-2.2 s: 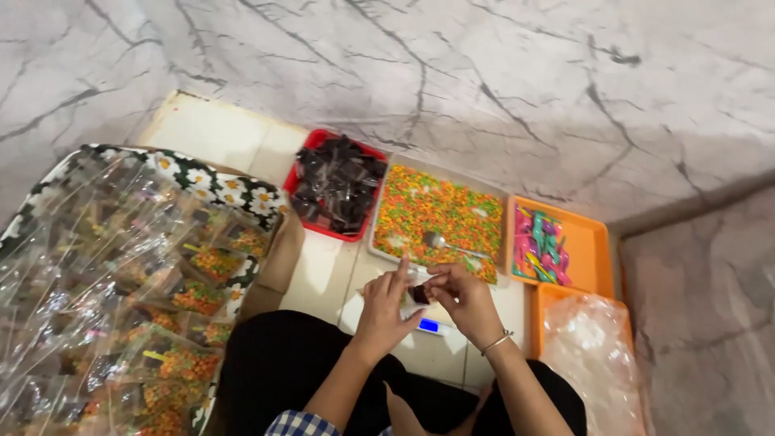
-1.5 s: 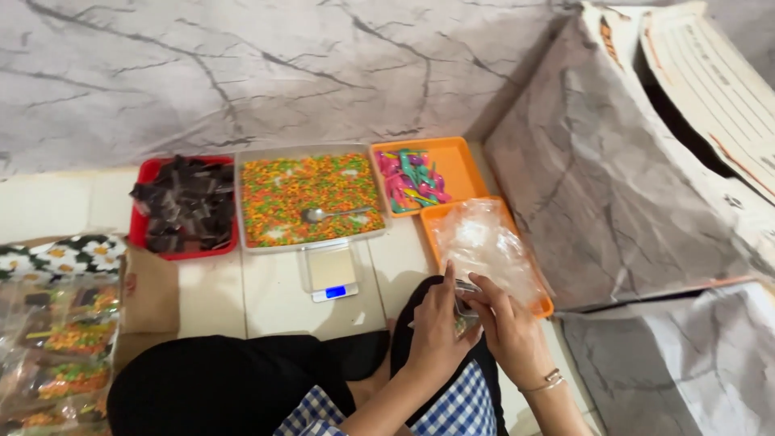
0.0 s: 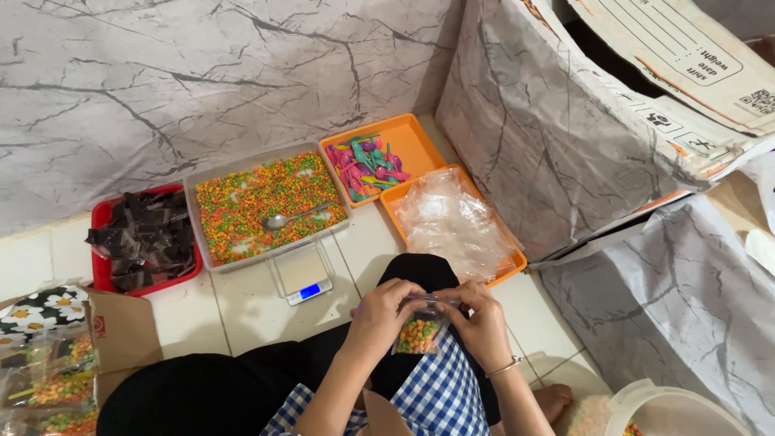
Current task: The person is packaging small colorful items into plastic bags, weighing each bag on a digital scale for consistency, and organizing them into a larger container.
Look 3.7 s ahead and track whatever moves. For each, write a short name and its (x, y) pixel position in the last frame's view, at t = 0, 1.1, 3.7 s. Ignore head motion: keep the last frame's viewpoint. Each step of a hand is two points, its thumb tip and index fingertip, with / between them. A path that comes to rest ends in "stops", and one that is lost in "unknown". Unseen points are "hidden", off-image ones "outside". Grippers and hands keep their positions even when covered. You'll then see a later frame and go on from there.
left hand: (420, 305)/(420, 297) (421, 309)/(420, 305) (83, 409)/(60, 403)
right hand: (437, 309)/(437, 296) (432, 313)/(432, 302) (406, 310)/(403, 303)

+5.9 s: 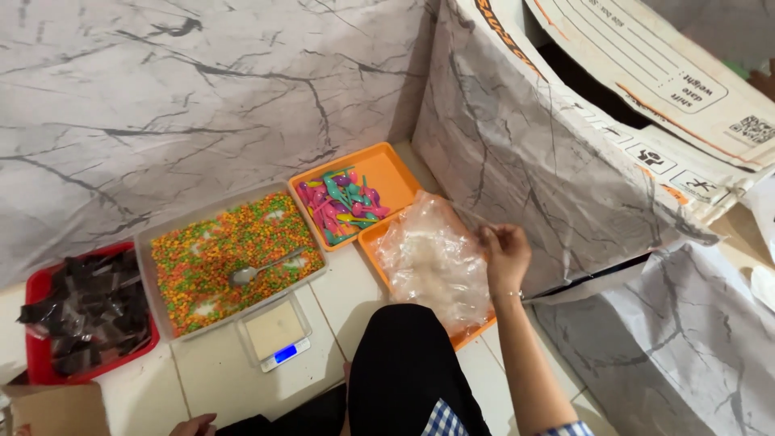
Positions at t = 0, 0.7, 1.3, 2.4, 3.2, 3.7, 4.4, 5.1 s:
small clear zip bag: (466, 220) (311, 396) (296, 402) (317, 421) (327, 405) (349, 380) (324, 347) (295, 319)
left hand: (220, 421)/(220, 410) outside/(252, 346) (333, 435)/(262, 363) outside/(298, 381) (299, 426)/(283, 371) (282, 413)/(276, 370) (320, 372)/(306, 331) (311, 334)/(291, 307)
right hand: (488, 233)/(495, 231) (342, 378)/(338, 371) (336, 394)/(329, 372) (341, 389)/(346, 376) (352, 417)/(340, 389) (390, 383)/(389, 356) (358, 316)/(354, 310) (326, 257)/(326, 257)

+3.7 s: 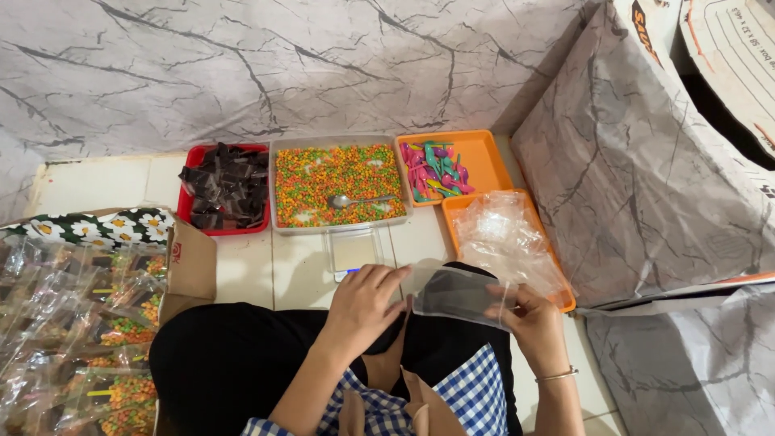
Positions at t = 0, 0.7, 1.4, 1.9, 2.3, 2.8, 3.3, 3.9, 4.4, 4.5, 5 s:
small clear zip bag: (455, 297) (430, 273) (405, 249) (404, 249) (407, 245) (408, 246) (372, 262) (295, 215) (294, 211) (295, 212) (287, 204)
small teal plastic spoon: hidden hidden hidden (438, 203) (461, 191) (420, 244) (367, 267) (294, 220) (291, 214) (292, 215) (282, 210)
metal spoon: (356, 201) (356, 201) (356, 201) (356, 201) (356, 201) (356, 201) (356, 201) (356, 201) (374, 222) (373, 219) (384, 186)
left hand: (400, 302)/(408, 266) (428, 288)/(427, 251) (415, 265)/(403, 239) (415, 261)/(404, 234) (422, 257)/(409, 228) (414, 269)/(404, 225) (384, 277)/(375, 243) (314, 221)/(293, 196) (311, 215)/(288, 195) (312, 216)/(290, 198) (300, 210)/(280, 188)
right hand: (485, 313)/(488, 293) (461, 261)/(456, 256) (414, 223)/(412, 225) (444, 213)/(450, 209) (471, 214)/(469, 211) (418, 259)/(415, 243) (377, 278)/(377, 266) (385, 229)/(385, 223) (408, 235)/(405, 224) (407, 235)/(406, 228) (408, 205)/(406, 203)

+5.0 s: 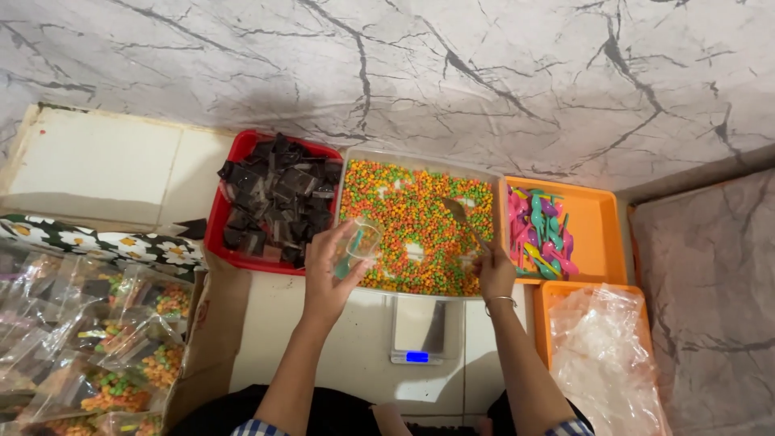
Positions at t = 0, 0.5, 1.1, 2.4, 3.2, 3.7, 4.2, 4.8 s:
small clear zip bag: (357, 248) (342, 243) (347, 247) (373, 257) (377, 257) (352, 241) (335, 243) (369, 252)
small teal plastic spoon: (349, 254) (337, 248) (340, 251) hidden hidden (351, 239) (337, 239) hidden
metal spoon: (467, 224) (422, 204) (393, 260) (424, 255) (405, 264) (448, 256) (391, 284) (418, 276)
left hand: (372, 260)/(353, 222) (364, 258)/(334, 225) (370, 260)/(343, 228) (381, 279)/(369, 245) (389, 269)/(373, 234) (359, 261)/(339, 229) (358, 248)/(322, 225) (380, 266)/(364, 227)
right hand: (486, 252)/(483, 246) (452, 227)/(446, 216) (420, 262)/(409, 257) (465, 251)/(452, 248) (416, 274)/(415, 264) (497, 283)/(485, 268) (431, 294)/(419, 286) (458, 280)/(450, 278)

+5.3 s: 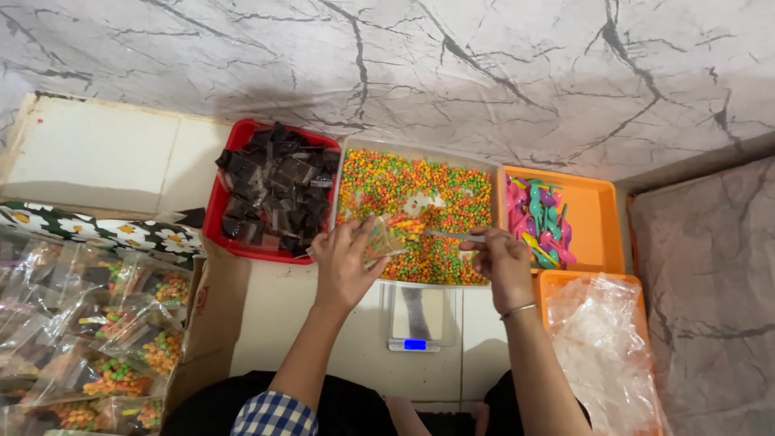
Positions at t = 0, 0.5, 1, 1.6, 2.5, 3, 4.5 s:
small clear zip bag: (380, 240) (375, 238) (365, 236) (345, 221) (372, 231) (384, 232) (351, 225)
small teal plastic spoon: hidden hidden hidden (340, 218) (363, 229) (372, 234) (348, 221)
metal spoon: (438, 234) (425, 236) (411, 240) (399, 238) (428, 250) (434, 228) (419, 268)
left hand: (387, 260)/(373, 218) (389, 254)/(370, 214) (374, 253)/(352, 203) (351, 235)/(329, 201) (379, 247)/(364, 215) (386, 253)/(375, 219) (360, 237)/(336, 209)
right hand: (493, 235)/(476, 231) (472, 255)/(453, 243) (464, 270)/(451, 254) (436, 249)/(422, 242) (478, 246)/(462, 247) (491, 222)/(471, 222) (460, 273)/(446, 275)

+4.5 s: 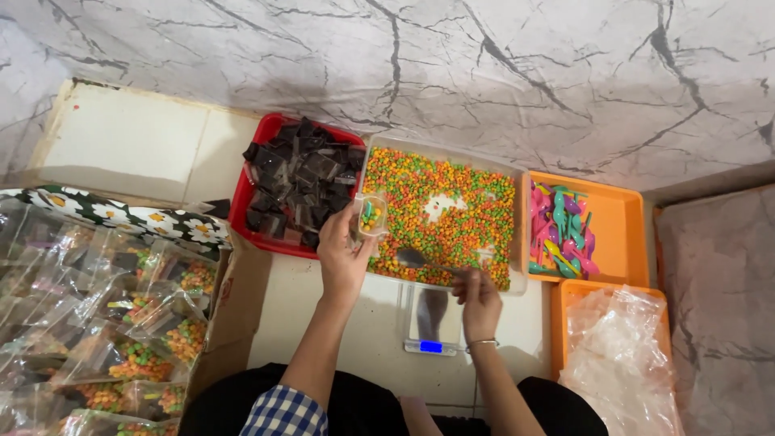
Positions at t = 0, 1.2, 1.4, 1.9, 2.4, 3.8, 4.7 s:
small clear zip bag: (369, 218) (391, 227) (400, 231) (404, 235) (395, 233) (462, 334) (495, 397)
metal spoon: (434, 265) (436, 255) (466, 242) (457, 232) (462, 229) (484, 271) (484, 271)
left hand: (377, 231)/(356, 202) (394, 240)/(379, 209) (402, 248)/(393, 216) (404, 250)/(398, 219) (400, 250)/(390, 210) (439, 351)/(440, 341) (461, 418)/(448, 420)
right hand: (475, 272)/(461, 274) (482, 258)/(468, 257) (529, 246)/(510, 245) (514, 231)/(494, 232) (518, 248)/(496, 243) (466, 367)/(476, 328) (524, 408)/(524, 404)

